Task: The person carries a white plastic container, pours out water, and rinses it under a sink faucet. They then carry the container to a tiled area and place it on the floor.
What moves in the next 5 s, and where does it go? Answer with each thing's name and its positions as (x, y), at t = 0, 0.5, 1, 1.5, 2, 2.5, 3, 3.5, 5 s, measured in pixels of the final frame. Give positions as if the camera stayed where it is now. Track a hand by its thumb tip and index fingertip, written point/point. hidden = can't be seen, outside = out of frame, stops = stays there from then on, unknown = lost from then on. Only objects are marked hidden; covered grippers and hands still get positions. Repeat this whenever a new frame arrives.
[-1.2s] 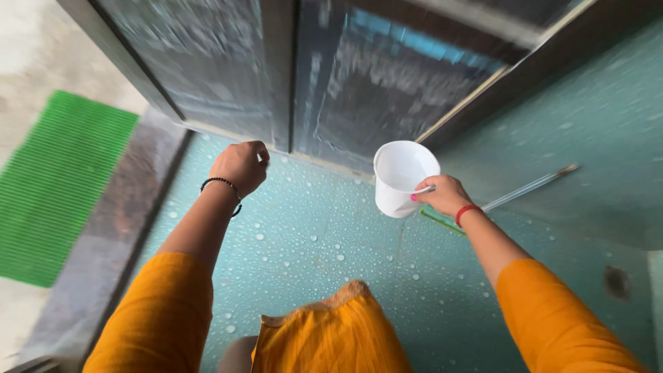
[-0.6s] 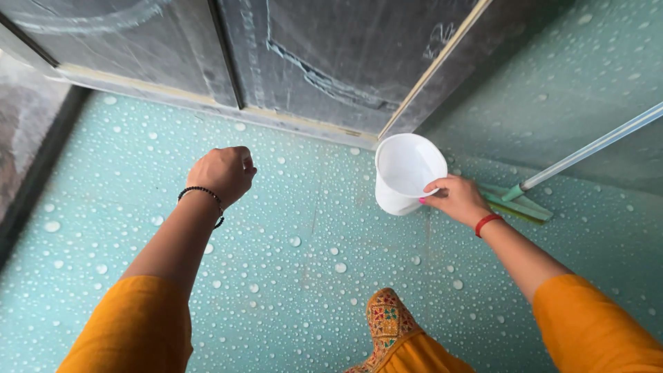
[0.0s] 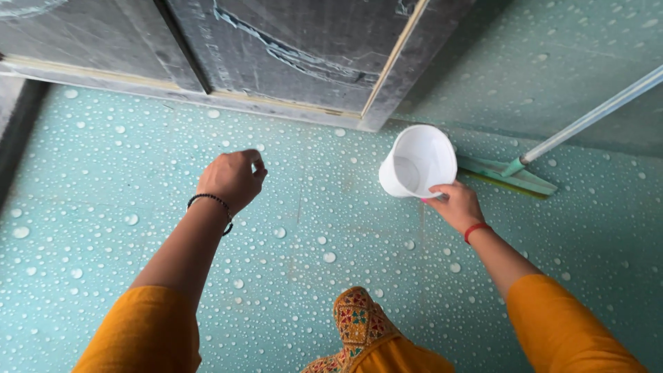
white plastic container: (418, 162) (407, 147) (360, 157) (219, 145) (217, 141) (212, 139) (207, 137) (221, 138) (211, 124)
left hand: (261, 172)/(258, 171) (255, 178)/(252, 177) (214, 190)/(214, 187) (133, 208)/(131, 203) (106, 208)/(102, 201) (113, 205)/(110, 197) (119, 204)/(118, 197) (128, 201)/(127, 194) (121, 213)/(126, 200)
right hand: (426, 200)/(431, 191) (406, 184)/(419, 169) (377, 197)/(379, 185) (256, 179)/(250, 164) (250, 175)/(232, 130) (236, 173)/(231, 172) (245, 166)/(224, 148) (255, 161)/(250, 164) (370, 135)/(367, 139)

